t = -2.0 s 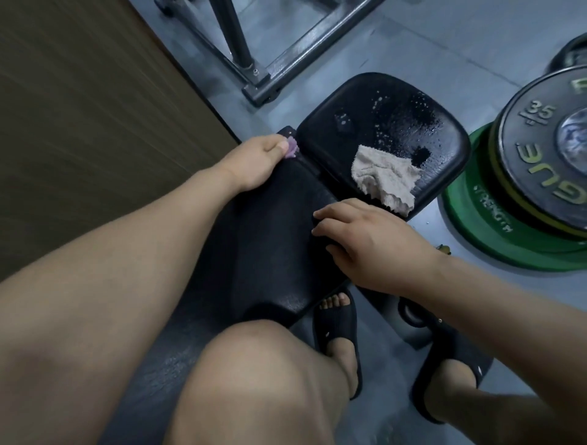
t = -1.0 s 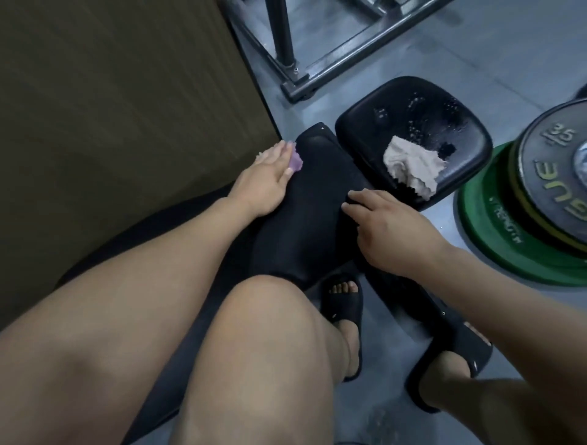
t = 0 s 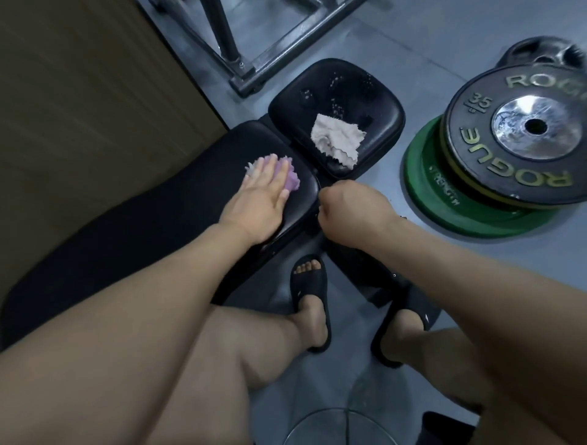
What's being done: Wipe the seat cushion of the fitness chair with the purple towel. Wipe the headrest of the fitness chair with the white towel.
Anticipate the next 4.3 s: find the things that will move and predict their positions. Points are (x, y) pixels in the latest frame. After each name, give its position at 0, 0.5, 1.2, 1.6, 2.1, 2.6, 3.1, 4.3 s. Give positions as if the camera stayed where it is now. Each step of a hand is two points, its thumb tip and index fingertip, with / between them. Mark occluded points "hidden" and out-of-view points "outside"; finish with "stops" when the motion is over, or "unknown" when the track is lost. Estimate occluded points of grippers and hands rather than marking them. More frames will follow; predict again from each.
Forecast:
purple towel: (283, 174) (231, 157) (219, 160) stops
white towel: (338, 139) (338, 139) (354, 117) (327, 139) (329, 115) (302, 127) (310, 127) (366, 97)
left hand: (285, 187)/(281, 156) (232, 166)/(226, 139) (297, 158)/(285, 134) (299, 157)/(284, 130) (298, 157)/(285, 136) stops
right hand: (327, 204)/(333, 214) (335, 170)/(340, 177) (365, 128)/(367, 124) (332, 147)/(325, 134) (332, 118)/(330, 110) (306, 130)/(303, 130) (312, 129)/(312, 130) (376, 100)/(370, 99)

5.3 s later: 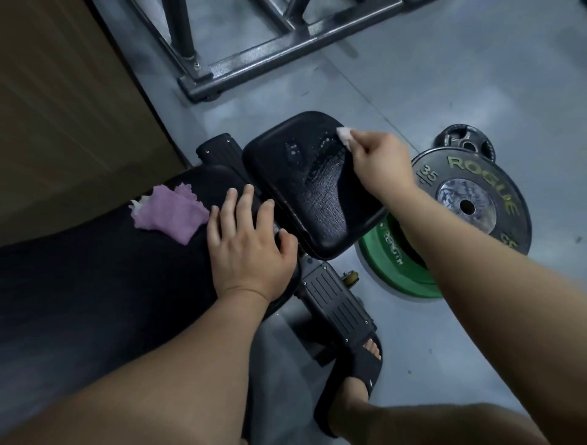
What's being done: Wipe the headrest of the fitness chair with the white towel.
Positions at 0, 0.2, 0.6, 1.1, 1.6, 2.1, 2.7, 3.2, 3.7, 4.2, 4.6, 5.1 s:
white towel: (345, 137) (340, 131) (318, 116) (315, 123) (317, 136) (298, 133) (289, 124) (267, 130) (261, 154) (255, 160) (298, 209) (306, 208)
right hand: (352, 139)/(350, 136) (339, 137)/(339, 130) (322, 116)/(321, 121) (340, 138)/(319, 126) (329, 145)/(315, 146) (313, 144)/(296, 151) (306, 130)/(288, 134) (279, 128)/(265, 124) (282, 162)/(267, 174) (273, 164)/(260, 178) (316, 215)/(290, 219) (314, 220)/(297, 211)

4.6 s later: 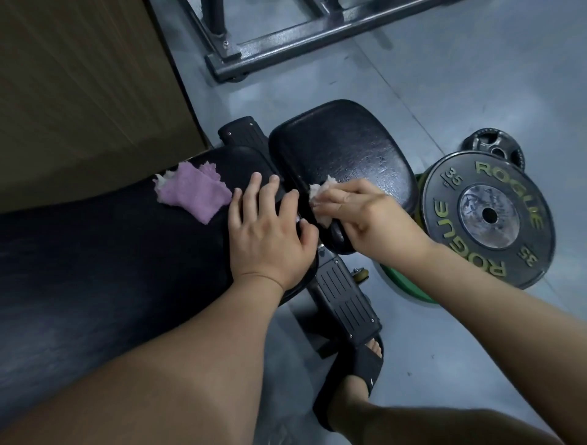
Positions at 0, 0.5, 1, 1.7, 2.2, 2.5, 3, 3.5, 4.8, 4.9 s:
white towel: (321, 199) (329, 199) (361, 177) (377, 197) (376, 244) (398, 233) (376, 248) (348, 263) (397, 226) (395, 224)
right hand: (339, 207)/(312, 209) (337, 212)/(320, 201) (369, 188)/(352, 183) (389, 214)/(366, 197) (364, 261)/(385, 236) (403, 234)/(402, 231) (375, 248)/(377, 253) (350, 258)/(360, 264) (386, 234)/(398, 229) (383, 233)/(407, 217)

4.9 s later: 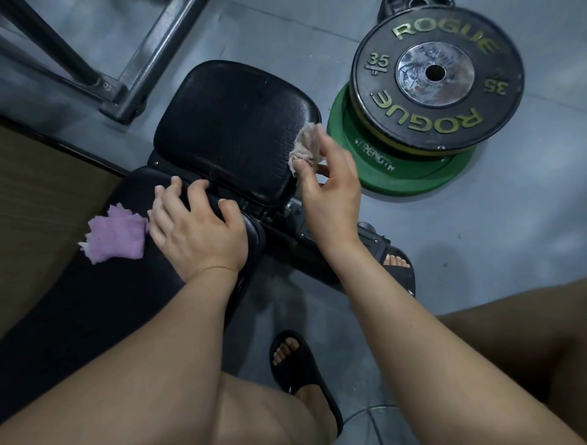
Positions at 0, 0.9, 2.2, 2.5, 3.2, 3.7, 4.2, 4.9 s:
white towel: (305, 149) (305, 92) (254, 99) (257, 65) (259, 66) (313, 136) (257, 67) (235, 59)
right hand: (299, 164)/(312, 134) (298, 87)/(298, 89) (270, 121)/(247, 114) (260, 72)/(254, 64) (258, 64)/(251, 79) (306, 130)/(300, 114) (259, 72)/(248, 68) (226, 61)/(226, 71)

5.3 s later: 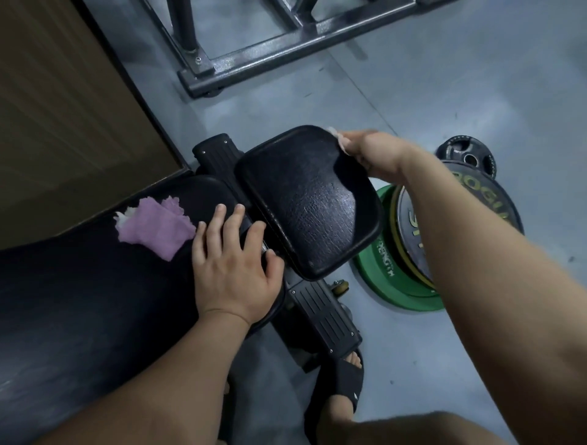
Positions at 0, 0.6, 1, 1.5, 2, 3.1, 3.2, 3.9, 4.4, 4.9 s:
white towel: (338, 139) (309, 121) (271, 144) (221, 173) hidden (270, 130) (285, 122) (378, 200) (343, 179) (296, 159)
right hand: (340, 145)/(326, 151) (314, 127)/(306, 132) (254, 152)/(263, 153) (229, 174)/(230, 179) (232, 163)/(249, 157) (274, 127)/(277, 138) (289, 119)/(292, 133) (364, 202)/(359, 182) (331, 201)/(314, 176) (297, 182)/(273, 155)

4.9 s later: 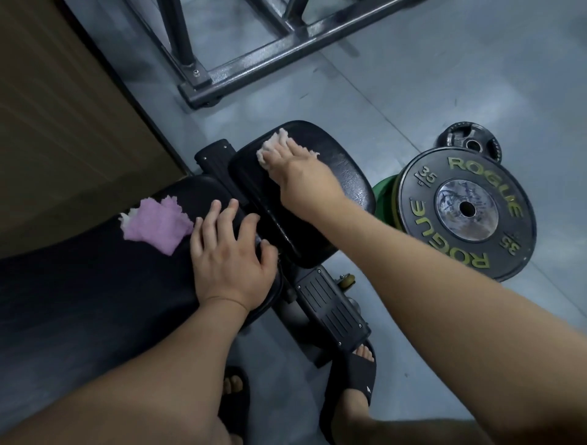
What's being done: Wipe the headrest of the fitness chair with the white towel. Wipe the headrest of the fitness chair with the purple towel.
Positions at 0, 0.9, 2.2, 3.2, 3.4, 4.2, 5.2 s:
purple towel: (157, 224) (157, 224) (230, 225) (311, 234) (302, 219) (294, 245) (265, 196)
white towel: (277, 148) (323, 229) (156, 260) stops
left hand: (260, 242)/(250, 219) (259, 245)/(254, 223) (215, 223)/(219, 226) (273, 267)/(262, 237) (272, 269)/(259, 243) (268, 265)/(255, 241) (266, 267)/(253, 250)
right hand: (287, 175)/(264, 151) (345, 251)/(315, 217) (242, 242)/(247, 201) (313, 257)/(303, 253) (306, 230)/(302, 224) (294, 255)/(286, 244) (263, 207)/(253, 204)

